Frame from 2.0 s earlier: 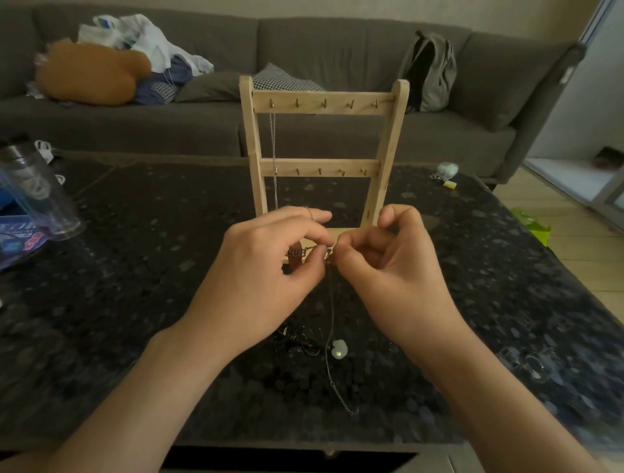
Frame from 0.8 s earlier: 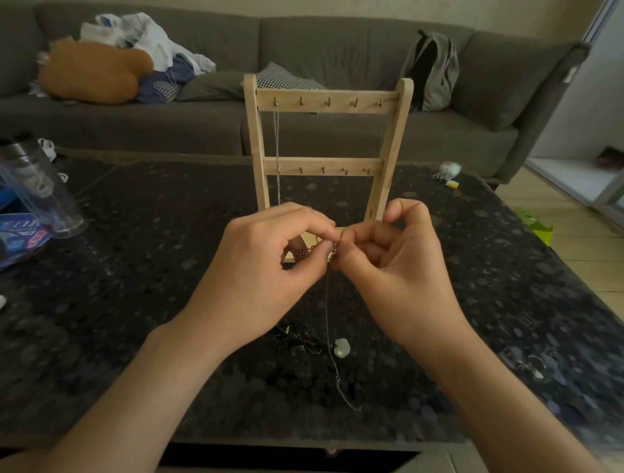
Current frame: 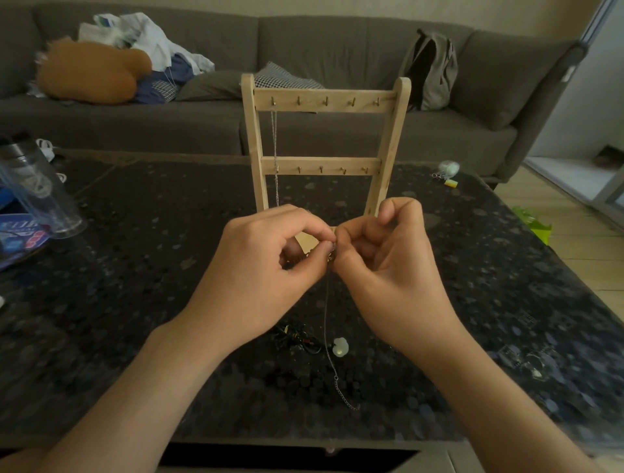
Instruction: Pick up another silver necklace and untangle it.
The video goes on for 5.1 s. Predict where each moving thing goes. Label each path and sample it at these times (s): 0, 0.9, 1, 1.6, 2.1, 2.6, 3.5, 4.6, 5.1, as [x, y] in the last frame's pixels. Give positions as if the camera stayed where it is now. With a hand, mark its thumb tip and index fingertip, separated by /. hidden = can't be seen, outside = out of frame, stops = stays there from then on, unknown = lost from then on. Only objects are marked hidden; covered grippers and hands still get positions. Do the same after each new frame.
silver chain necklace: [331, 257] [334, 258] [333, 260] [331, 253] [323, 245] [327, 250] [332, 248] [329, 268] [333, 265]
left hand: [324, 247]/[330, 238] [333, 258]/[332, 254] [330, 256]/[329, 254] [328, 250]/[330, 244] [315, 237]/[321, 242] [318, 240]/[327, 248] [317, 242]/[331, 251] [319, 266]/[321, 276] [331, 269]/[336, 264]
right hand: [339, 246]/[372, 227] [339, 259]/[351, 235] [336, 253]/[346, 237] [333, 261]/[348, 237] [341, 248]/[342, 226] [339, 251]/[339, 239] [339, 254]/[337, 234] [329, 274]/[339, 277] [338, 263]/[341, 264]

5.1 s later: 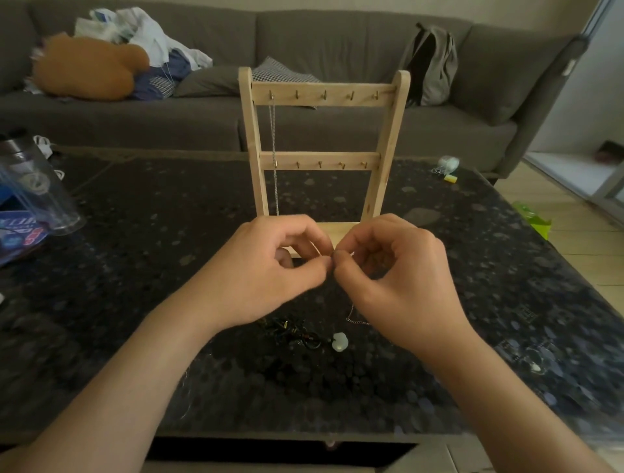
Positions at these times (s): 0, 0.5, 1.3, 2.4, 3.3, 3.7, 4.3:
silver chain necklace: [332, 259] [334, 247] [331, 241] [329, 237] [333, 242] [334, 238] [330, 232]
left hand: [330, 263]/[335, 258] [324, 241]/[336, 248] [321, 234]/[330, 243] [318, 234]/[337, 250] [315, 235]/[324, 238] [316, 232]/[322, 230] [317, 227]/[321, 224]
right hand: [338, 257]/[340, 259] [342, 249]/[340, 270] [349, 239]/[343, 263] [338, 239]/[332, 235] [345, 242]/[338, 267] [349, 240]/[339, 261] [351, 229]/[340, 246]

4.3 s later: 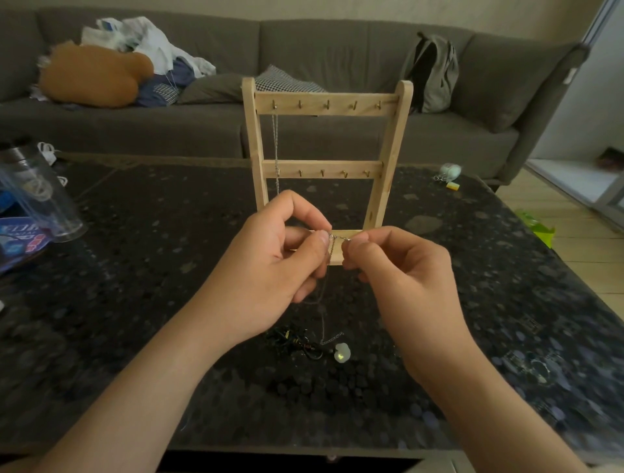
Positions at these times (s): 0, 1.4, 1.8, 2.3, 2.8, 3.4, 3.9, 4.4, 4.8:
silver chain necklace: [332, 243] [335, 260] [331, 251] [314, 264] [325, 283] [338, 280] [360, 279] [362, 264] [359, 265]
left hand: [319, 237]/[324, 235] [326, 254]/[332, 252] [325, 250]/[324, 244] [333, 277]/[306, 260] [348, 306]/[315, 278] [357, 315]/[332, 284] [363, 260]/[359, 269] [358, 263]/[363, 262] [356, 247]/[363, 254]
right hand: [354, 239]/[343, 257] [353, 258]/[340, 270] [400, 218]/[386, 229] [409, 226]/[388, 221] [359, 278]/[357, 266] [342, 279]/[352, 249] [371, 265]/[377, 243] [370, 264]/[373, 240] [369, 260]/[379, 244]

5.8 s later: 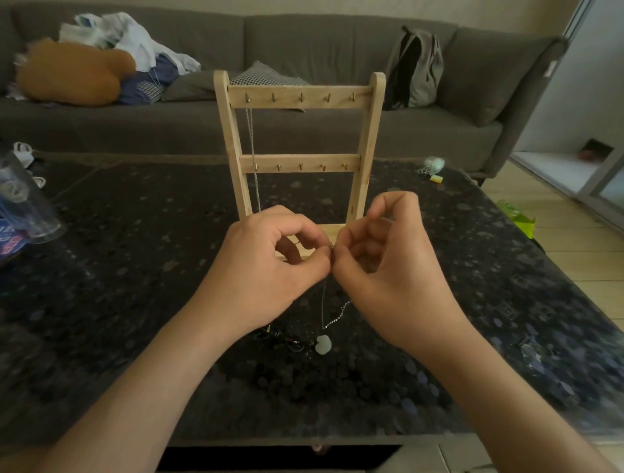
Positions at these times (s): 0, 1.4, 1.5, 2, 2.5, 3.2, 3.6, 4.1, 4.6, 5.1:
silver chain necklace: [331, 259] [318, 258] [319, 259] [316, 253] [314, 248] [307, 256] [309, 248] [308, 261] [313, 261] [323, 259]
left hand: [332, 253]/[333, 252] [317, 249]/[323, 255] [317, 251]/[323, 257] [313, 240]/[316, 250] [311, 234]/[313, 242] [308, 239]/[311, 251] [308, 232]/[314, 241] [300, 245]/[301, 269] [308, 256]/[312, 271] [320, 249]/[329, 239]
right hand: [334, 254]/[362, 223] [324, 244]/[339, 228] [322, 246]/[339, 228] [317, 244]/[325, 226] [322, 235]/[338, 218] [313, 244]/[320, 226] [312, 240]/[315, 215] [316, 254]/[316, 219] [320, 254]/[331, 221] [324, 249]/[342, 218]

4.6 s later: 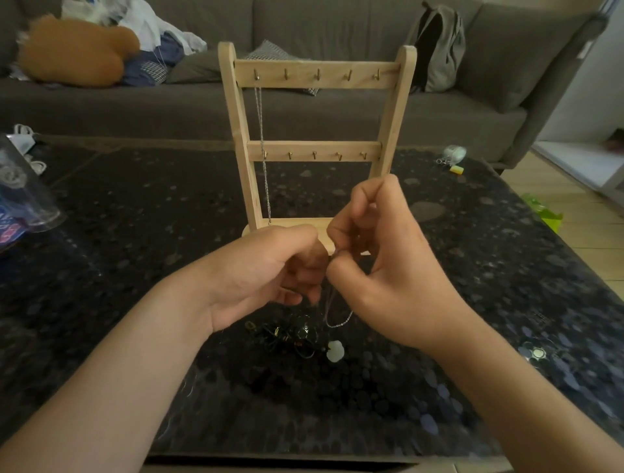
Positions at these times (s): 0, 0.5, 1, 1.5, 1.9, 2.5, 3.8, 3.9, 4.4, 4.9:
silver chain necklace: [329, 265] [339, 261] [333, 258] [333, 263] [331, 256] [325, 294] [329, 244] [328, 243] [334, 259] [330, 266]
left hand: [323, 258]/[327, 276] [336, 249]/[346, 239] [333, 248]/[342, 250] [331, 247]/[333, 254] [334, 241]/[337, 244] [338, 257]/[335, 265] [318, 229]/[319, 252] [319, 232]/[327, 253] [337, 248]/[322, 281] [323, 232]/[327, 272]
right hand: [336, 257]/[351, 220] [340, 250]/[364, 217] [339, 254]/[358, 225] [338, 248]/[340, 221] [337, 248]/[344, 209] [328, 276]/[336, 237] [346, 237]/[332, 233] [336, 235]/[328, 236] [333, 245]/[335, 261] [329, 252]/[331, 267]

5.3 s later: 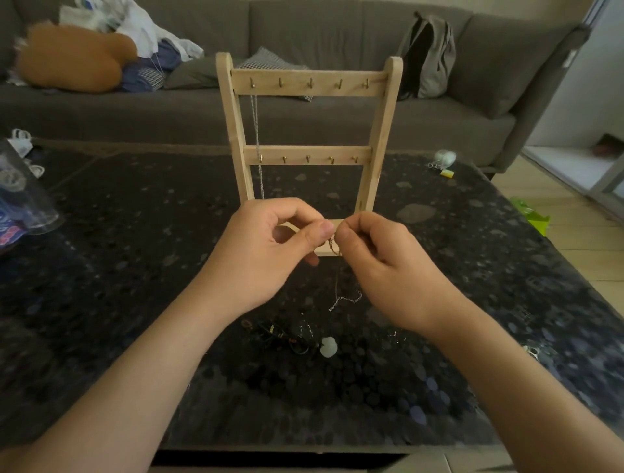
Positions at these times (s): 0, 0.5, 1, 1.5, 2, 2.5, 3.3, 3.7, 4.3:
silver chain necklace: [332, 243] [330, 238] [326, 243] [323, 231] [321, 234] [324, 232] [330, 250] [321, 251] [315, 246]
left hand: [324, 227]/[330, 233] [316, 224]/[315, 252] [330, 215]/[317, 245] [318, 206]/[325, 227] [313, 218]/[321, 232] [309, 224]/[337, 232] [305, 241]/[325, 196] [305, 241]/[328, 181] [321, 207]/[309, 195]
right hand: [341, 231]/[337, 251] [338, 233]/[338, 244] [353, 223]/[344, 254] [347, 218]/[341, 239] [355, 245]/[342, 246] [331, 234]/[327, 253] [345, 240]/[340, 260] [334, 250]/[334, 270] [309, 259]/[309, 267]

